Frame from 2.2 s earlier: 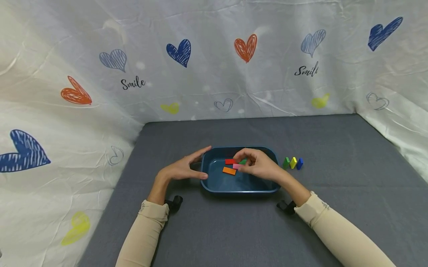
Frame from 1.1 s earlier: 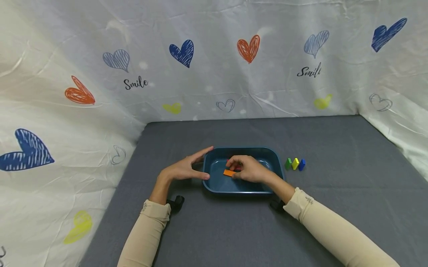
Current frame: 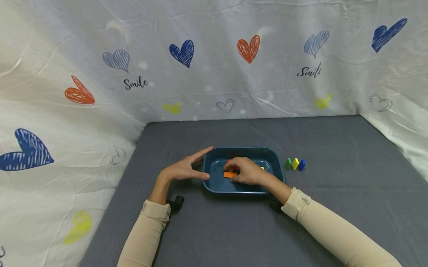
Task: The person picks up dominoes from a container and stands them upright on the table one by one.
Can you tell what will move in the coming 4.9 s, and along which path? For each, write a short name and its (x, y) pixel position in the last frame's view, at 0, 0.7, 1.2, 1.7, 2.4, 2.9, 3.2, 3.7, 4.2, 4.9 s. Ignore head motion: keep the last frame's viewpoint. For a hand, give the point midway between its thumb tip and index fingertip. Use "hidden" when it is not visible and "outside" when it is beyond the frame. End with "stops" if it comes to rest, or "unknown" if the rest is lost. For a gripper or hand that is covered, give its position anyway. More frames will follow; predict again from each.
orange domino: (230, 175) (231, 176) (231, 174) (231, 172) (242, 161) (260, 153) (276, 148) (304, 148) (315, 157) (312, 164)
right hand: (226, 176) (227, 175) (226, 174) (226, 173) (240, 162) (260, 153) (275, 150) (303, 149) (315, 156) (313, 163)

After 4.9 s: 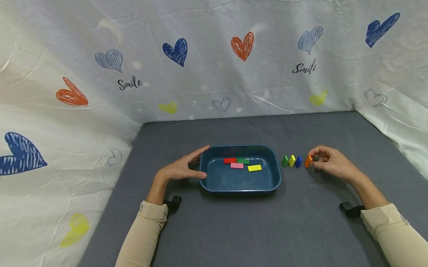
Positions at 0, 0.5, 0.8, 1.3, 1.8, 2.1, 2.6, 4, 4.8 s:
yellow domino: (254, 168) (254, 168) (254, 168) (254, 168) (254, 168) (254, 168) (254, 168) (247, 172) (243, 172)
right hand: (309, 160) (310, 160) (310, 160) (303, 150) (279, 149) (268, 151) (251, 156) (238, 163) (231, 163)

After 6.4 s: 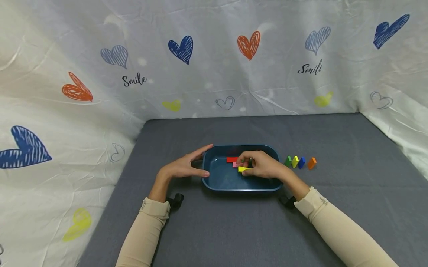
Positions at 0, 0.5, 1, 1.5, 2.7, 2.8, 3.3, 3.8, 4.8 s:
yellow domino: (244, 169) (245, 166) (259, 156) (294, 146) (320, 162) stops
right hand: (238, 170) (241, 167) (257, 157) (292, 147) (319, 161) (319, 162) (318, 162) (319, 160) (283, 150)

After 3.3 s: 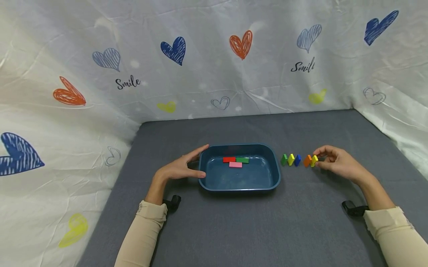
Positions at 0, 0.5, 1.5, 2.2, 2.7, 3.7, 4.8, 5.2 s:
right hand: (313, 160) (314, 157) (278, 149) (243, 157) (232, 162) (232, 167) stops

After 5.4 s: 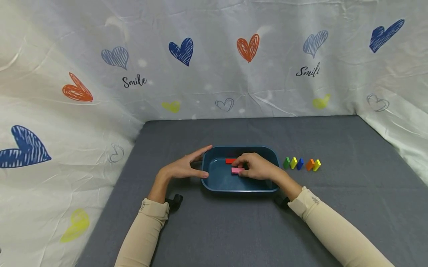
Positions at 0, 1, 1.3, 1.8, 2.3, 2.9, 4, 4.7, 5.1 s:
pink domino: (237, 171) (251, 157) (265, 151) (299, 150) (333, 157) (328, 165) stops
right hand: (234, 171) (250, 158) (263, 153) (298, 153) (330, 160) (326, 166) (323, 166) (327, 159) (322, 149)

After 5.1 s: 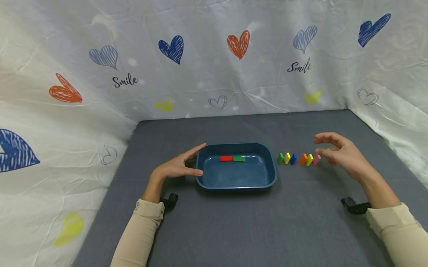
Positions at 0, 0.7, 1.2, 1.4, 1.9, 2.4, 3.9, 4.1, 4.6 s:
right hand: (313, 144) (252, 147) (234, 159) (234, 159) (235, 163) (227, 159) (236, 164) stops

